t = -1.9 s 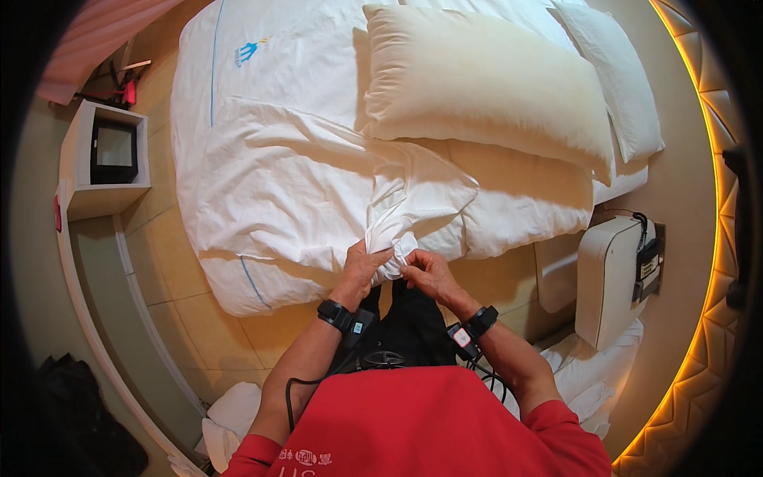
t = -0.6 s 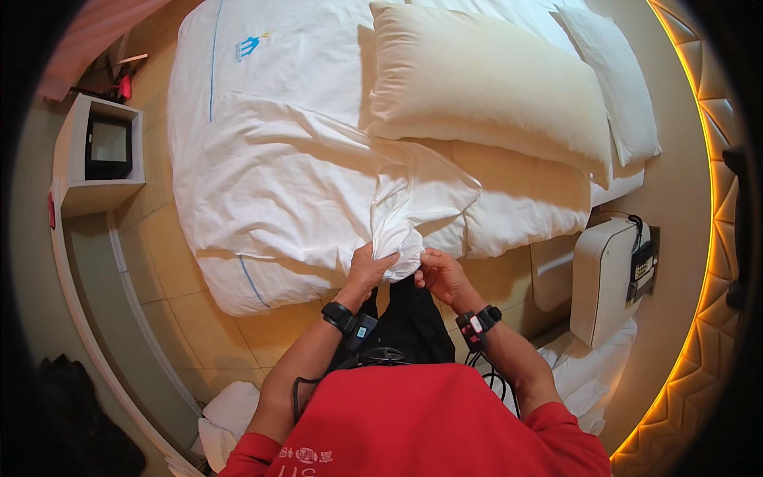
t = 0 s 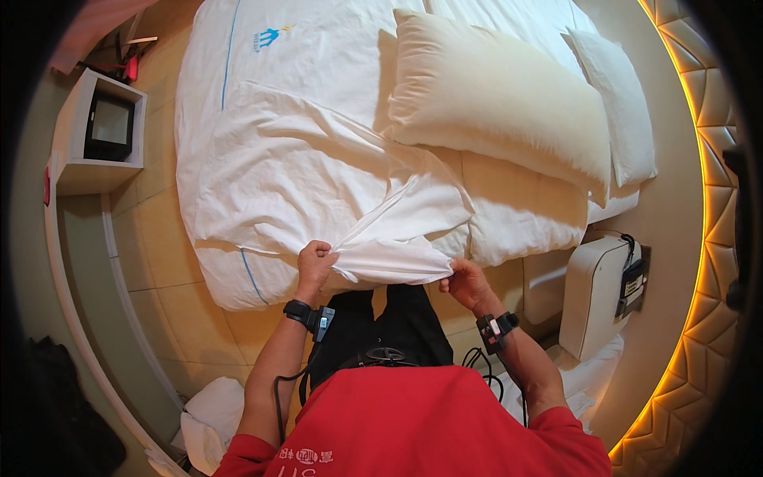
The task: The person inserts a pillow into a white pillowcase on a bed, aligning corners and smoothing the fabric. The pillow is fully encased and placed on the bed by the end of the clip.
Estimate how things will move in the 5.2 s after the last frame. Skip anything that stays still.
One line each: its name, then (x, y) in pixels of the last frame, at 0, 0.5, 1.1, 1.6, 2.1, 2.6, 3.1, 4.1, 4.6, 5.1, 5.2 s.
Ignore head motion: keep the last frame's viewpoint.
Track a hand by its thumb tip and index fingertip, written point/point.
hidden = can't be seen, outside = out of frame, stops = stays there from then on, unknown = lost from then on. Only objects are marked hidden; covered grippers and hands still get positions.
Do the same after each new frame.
white pillowcase: (328, 185) (332, 180) (322, 195) (330, 178) (380, 225) (610, 242) (514, 206) (310, 197) (326, 198) stops
left hand: (334, 253)/(329, 247) (413, 278)/(411, 263) (375, 281)/(373, 279) (256, 304)/(258, 301) (361, 359)/(362, 354) (512, 436)/(519, 427) (377, 300)/(381, 296) (238, 256)/(235, 257) (307, 226)/(296, 209) (410, 189)/(399, 169) (418, 184)/(405, 164)
right hand: (453, 263)/(446, 266) (423, 266)/(416, 270) (457, 208)/(461, 214) (519, 131)/(519, 140) (584, 146)/(569, 132) unknown

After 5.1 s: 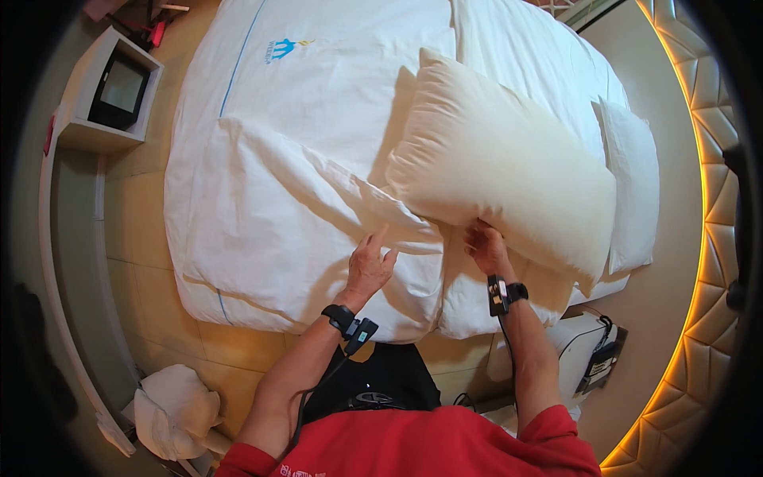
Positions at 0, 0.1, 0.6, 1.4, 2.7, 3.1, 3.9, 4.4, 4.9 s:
white pillowcase: (310, 233) (310, 233) (310, 233) (341, 248) (328, 248) (332, 244) (342, 233) (342, 233) (355, 207)
cream pillow: (507, 161) (512, 158) (513, 149) (515, 166) (513, 171) (513, 171) (513, 171) (523, 159) (523, 145)
left hand: (392, 252)/(385, 228) (401, 249)/(393, 224) (420, 221)/(415, 205) (415, 207)/(412, 199) (388, 339)/(393, 314) (388, 341)/(392, 318) (464, 213)/(427, 188) (493, 195)/(516, 147) (497, 141)/(517, 113)
right hand: (480, 224)/(472, 222) (490, 205)/(480, 199) (494, 189)/(487, 186) (475, 251)/(472, 255) (402, 333)/(401, 325) (411, 348)/(411, 350) (520, 242)/(515, 237) (553, 198)/(546, 196) (469, 239)/(469, 241)

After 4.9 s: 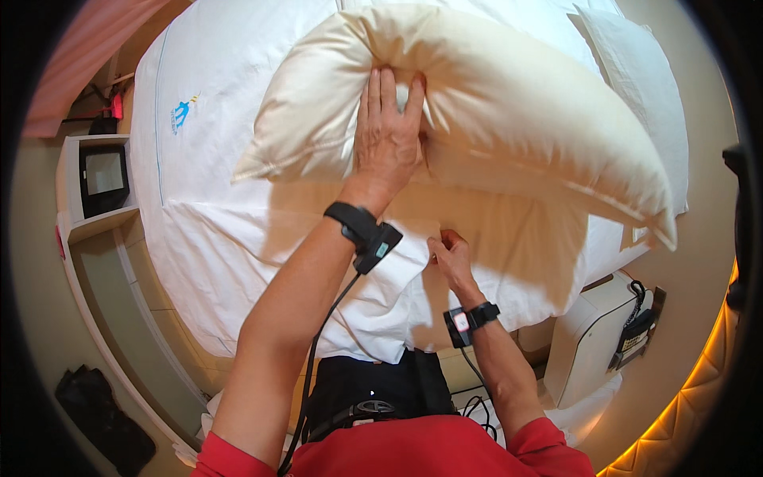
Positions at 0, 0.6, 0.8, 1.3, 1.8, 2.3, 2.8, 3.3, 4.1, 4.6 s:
white pillowcase: (274, 256) (278, 278) (286, 290) (313, 277) (323, 270) stops
cream pillow: (465, 107) (467, 130) (464, 145) (459, 158) (448, 139) (445, 122) (350, 110) (283, 251) (298, 265) (304, 309)
left hand: (405, 127)/(416, 79) (411, 172)/(418, 126) (409, 195)/(414, 151) (388, 269)/(379, 238) (294, 231)/(295, 219) (292, 156)/(292, 149) (73, 192)/(82, 159) (174, 312)/(174, 302) (340, 343)/(332, 326) (415, 338)/(430, 335)
right hand: (431, 239)/(434, 238) (449, 235)/(451, 230) (417, 296)/(427, 295) (441, 285)/(444, 289) (510, 212)/(502, 204) (570, 179)/(562, 180) (671, 182)/(670, 170) (351, 335)/(351, 329) (476, 291)/(473, 290) (428, 350)/(431, 352)

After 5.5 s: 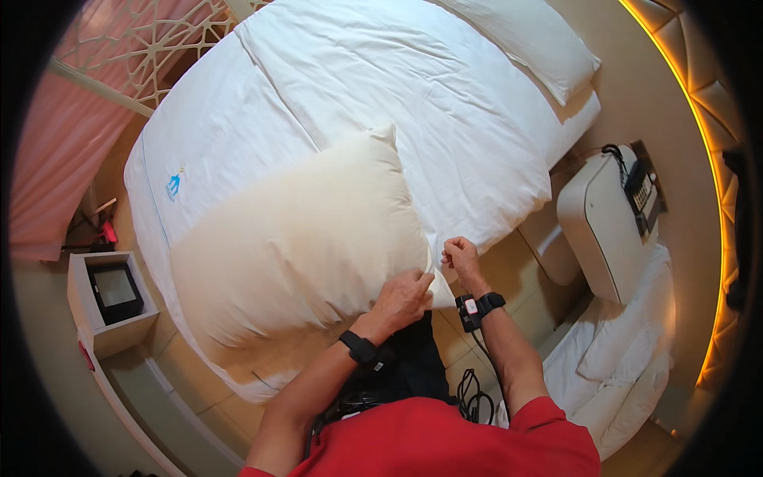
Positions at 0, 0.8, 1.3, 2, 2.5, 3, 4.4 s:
white pillowcase: (439, 280) (326, 184) (385, 175) (315, 305) (404, 252) (414, 247) (292, 350)
cream pillow: (304, 244) (299, 241) (331, 188) (302, 210) (310, 159) (303, 182) (233, 269)
left hand: (422, 289)/(424, 282) (361, 178)/(356, 173) (315, 106)/(314, 113) (429, 229)/(432, 212) (399, 200)/(399, 183) (414, 217)/(413, 200) (252, 351)/(238, 352)
right hand: (445, 245)/(444, 246) (378, 170)/(380, 170) (346, 110)/(351, 117) (447, 237)/(445, 238) (422, 244)/(425, 251) (428, 209)/(425, 211) (274, 268)/(256, 261)

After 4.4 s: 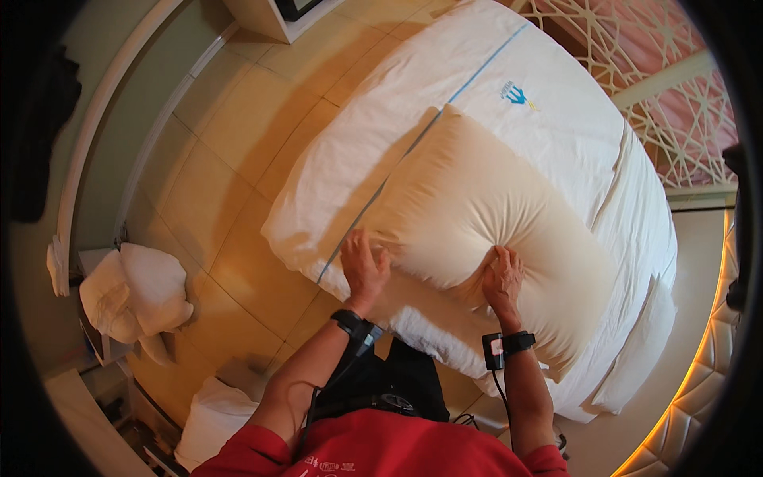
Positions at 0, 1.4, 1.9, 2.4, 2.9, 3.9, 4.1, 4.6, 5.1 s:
white pillowcase: (423, 316) (411, 226) (400, 216) (462, 230) (472, 222) (439, 220) (435, 217) (426, 215) (423, 221)
cream pillow: (489, 227) (487, 225) (489, 222) (536, 217) (540, 214) (536, 237) (532, 232) (521, 224) (516, 224)
left hand: (381, 253)/(371, 233) (386, 267)/(388, 268) (402, 256)/(408, 252) (443, 258)/(436, 246) (455, 259)/(461, 256) (440, 240)/(448, 236) (435, 241)/(444, 238) (424, 242)/(435, 238) (427, 245)/(435, 236)
right hand: (494, 268)/(496, 247) (393, 277)/(391, 263) (406, 259)/(405, 248) (501, 253)/(491, 243) (518, 246)/(519, 235) (449, 254)/(458, 219) (444, 250)/(452, 219) (458, 245)/(459, 233) (455, 244)/(454, 240)

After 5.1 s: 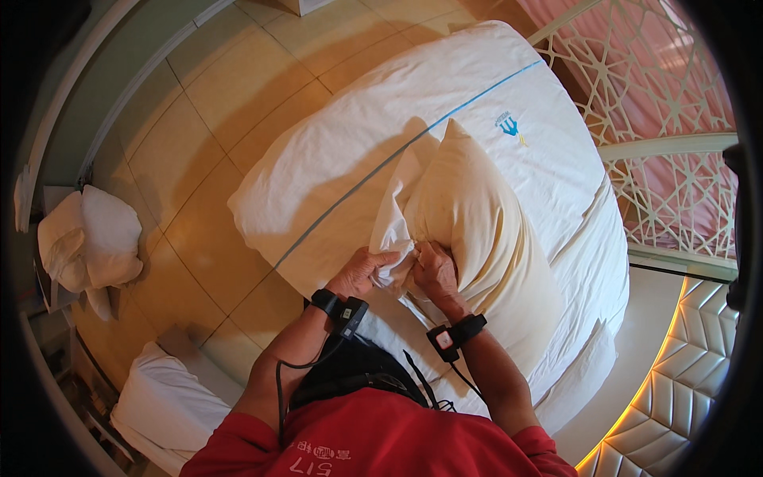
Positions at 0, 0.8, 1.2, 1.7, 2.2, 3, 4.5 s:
white pillowcase: (392, 227) (389, 225) (389, 226) (385, 223) (384, 230) (388, 225) (370, 237)
cream pillow: (483, 248) (482, 246) (482, 248) (478, 247) (478, 251) (483, 236) (463, 246)
left hand: (393, 251)/(401, 243) (393, 261)/(401, 254) (389, 258)/(401, 251) (386, 260)/(394, 255) (381, 266)/(391, 251) (384, 271)/(390, 248) (374, 275)/(375, 264)
right hand: (419, 255)/(419, 251) (405, 260)/(414, 248) (405, 267)/(410, 253) (394, 266)/(401, 260) (403, 270)/(413, 255) (437, 293)/(432, 273) (392, 285)/(384, 274)

